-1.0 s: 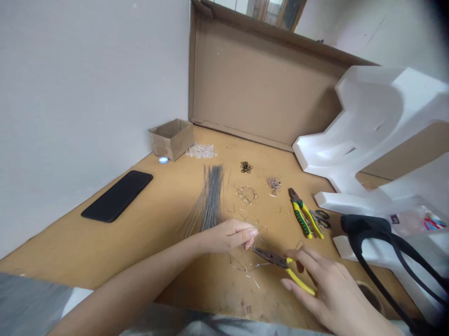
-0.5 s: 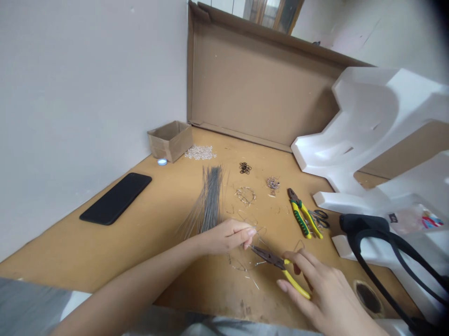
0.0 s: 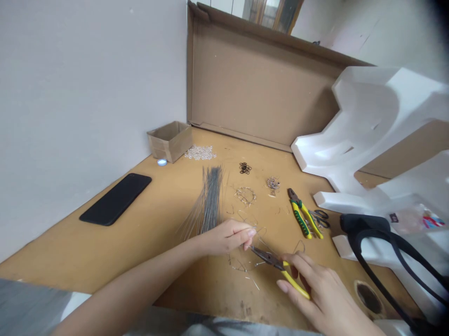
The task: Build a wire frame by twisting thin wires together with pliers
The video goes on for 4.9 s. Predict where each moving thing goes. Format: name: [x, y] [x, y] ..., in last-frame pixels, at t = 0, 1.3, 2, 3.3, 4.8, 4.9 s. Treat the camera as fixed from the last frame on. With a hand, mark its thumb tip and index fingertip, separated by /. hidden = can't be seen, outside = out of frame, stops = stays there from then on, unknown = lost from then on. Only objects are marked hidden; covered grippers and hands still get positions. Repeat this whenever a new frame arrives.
yellow-handled needle-nose pliers: [281, 266] [281, 268] [280, 270] [280, 271] [270, 249] [271, 249]
bent wire frame: [246, 256] [245, 256] [245, 257] [245, 255] [241, 238] [241, 238]
left hand: [254, 232]/[246, 252] [255, 235]/[244, 252] [254, 237]/[243, 253] [254, 237]/[243, 253] [246, 221]/[237, 236] [246, 220]/[238, 235]
right hand: [283, 280]/[281, 264] [286, 279]/[280, 263] [284, 282]/[279, 270] [285, 286]/[279, 274] [274, 261]/[270, 253] [273, 260]/[269, 251]

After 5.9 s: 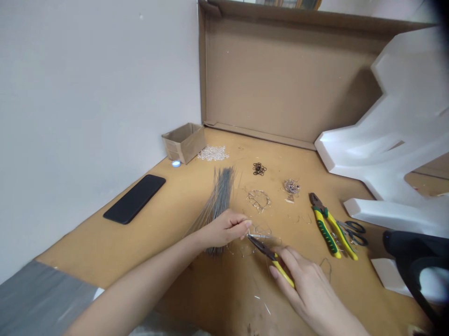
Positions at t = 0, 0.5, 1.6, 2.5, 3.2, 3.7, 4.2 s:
yellow-handled needle-nose pliers: [273, 257] [273, 260] [275, 267] [295, 247] hidden hidden hidden
bent wire frame: [247, 243] [248, 244] [244, 249] [243, 255] [245, 253] [255, 252] [261, 253]
left hand: [252, 222]/[240, 239] [252, 225]/[241, 240] [252, 226]/[241, 242] [251, 221]/[242, 240] [255, 221]/[251, 237] [255, 222]/[260, 232] [257, 225]/[262, 234]
right hand: [276, 268]/[272, 262] [276, 269]/[272, 269] [278, 275]/[284, 285] [295, 250]/[299, 242] [257, 240]/[254, 239] [269, 236]/[264, 237] [270, 234]/[265, 235]

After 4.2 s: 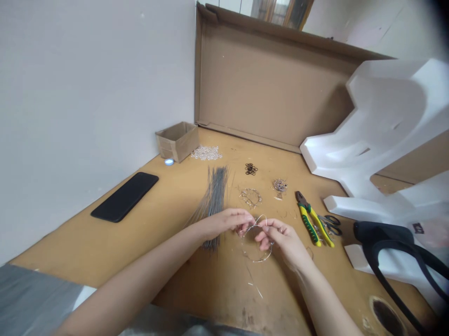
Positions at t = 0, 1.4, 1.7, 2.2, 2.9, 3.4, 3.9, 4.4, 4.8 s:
bent wire frame: [256, 243] [248, 247] [249, 251] [248, 247] [250, 247] [251, 247] [249, 249] [250, 249] [248, 254]
left hand: [252, 218]/[256, 226] [253, 226]/[252, 231] [253, 227]/[252, 232] [253, 227]/[252, 232] [252, 226]/[253, 230] [253, 224]/[252, 230] [253, 224]/[251, 231] [253, 223]/[251, 229] [254, 231]/[254, 235]
right hand: [264, 225]/[259, 227] [259, 234]/[261, 236] [258, 233]/[260, 237] [259, 233]/[257, 237] [262, 229]/[257, 233] [267, 223]/[258, 232] [261, 231]/[257, 233] [262, 229]/[260, 235] [261, 229]/[257, 237]

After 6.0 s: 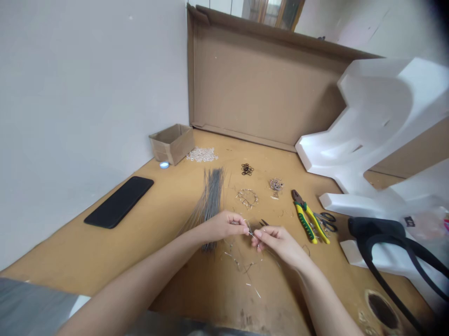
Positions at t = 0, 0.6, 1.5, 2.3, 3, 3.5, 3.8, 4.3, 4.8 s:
bent wire frame: [242, 252] [239, 249] [242, 252] [230, 219] [225, 224] [230, 258] [240, 264] [242, 267] [242, 267]
short thin wire piece: hidden hidden hidden hidden hidden [266, 223] [268, 217] [248, 222] [242, 207]
left hand: [248, 230]/[248, 234] [247, 227]/[247, 231] [249, 231]/[248, 235] [233, 199]/[234, 205] [231, 199]/[234, 205] [244, 234]/[243, 240] [249, 243]/[246, 247] [245, 229]/[250, 232] [239, 211]/[240, 209]
right hand: [256, 234]/[255, 244] [259, 243]/[257, 244] [254, 239]/[254, 239] [276, 232]/[272, 234] [269, 235]/[268, 235] [276, 232]/[273, 232] [277, 226]/[273, 226] [255, 226]/[255, 225] [281, 238]/[279, 226]

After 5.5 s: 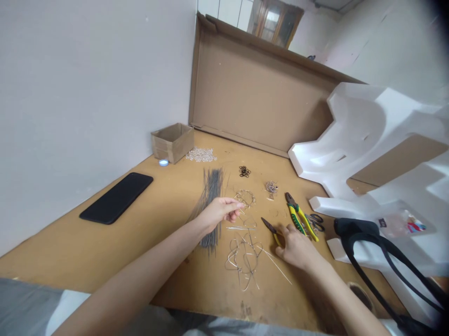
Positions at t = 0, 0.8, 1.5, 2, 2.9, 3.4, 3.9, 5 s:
yellow-handled needle-nose pliers: [276, 234] [270, 234] [269, 231] [270, 230] [268, 232] [269, 233] [269, 225] [278, 232]
short thin wire piece: [244, 207] [245, 219] [244, 220] [244, 220] [243, 224] [244, 227] [246, 216] [250, 221]
left hand: [244, 205]/[243, 209] [247, 214]/[244, 216] [247, 214]/[244, 216] [247, 214]/[244, 216] [248, 222]/[243, 222] [247, 227]/[243, 225] [244, 216]/[242, 223] [249, 219]/[247, 221]
right hand: [281, 247]/[278, 230] [272, 242]/[268, 240] [271, 237]/[269, 241] [271, 235]/[269, 240] [271, 236]/[275, 242] [272, 237]/[277, 245] [268, 225]/[270, 237] [279, 242]/[276, 233]

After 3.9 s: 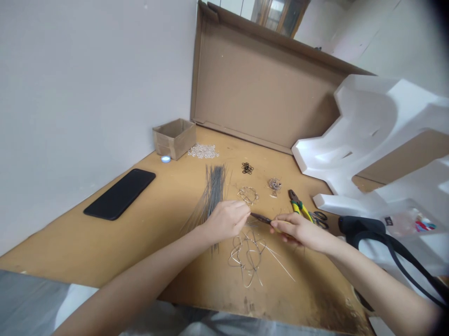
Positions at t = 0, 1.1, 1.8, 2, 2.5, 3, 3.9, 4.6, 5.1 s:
yellow-handled needle-nose pliers: [274, 223] [282, 230] [281, 232] [282, 232] [282, 231] [281, 230] [284, 226] [267, 228] [266, 231]
short thin wire piece: [250, 214] [254, 219] [252, 221] [253, 221] [253, 220] [253, 220] [248, 207] [245, 216] [241, 222]
left hand: [248, 214]/[245, 220] [253, 217]/[250, 219] [251, 219]/[251, 224] [252, 220]/[251, 224] [251, 219]/[251, 225] [251, 219]/[251, 224] [247, 201]/[248, 207] [248, 206]/[252, 211] [247, 212]/[252, 214]
right hand: [273, 223]/[274, 235] [284, 240]/[280, 232] [285, 238]/[289, 238] [286, 238]/[288, 236] [286, 237]/[289, 235] [286, 237]/[290, 237] [288, 232]/[286, 226] [278, 233]/[269, 221] [277, 237]/[265, 223]

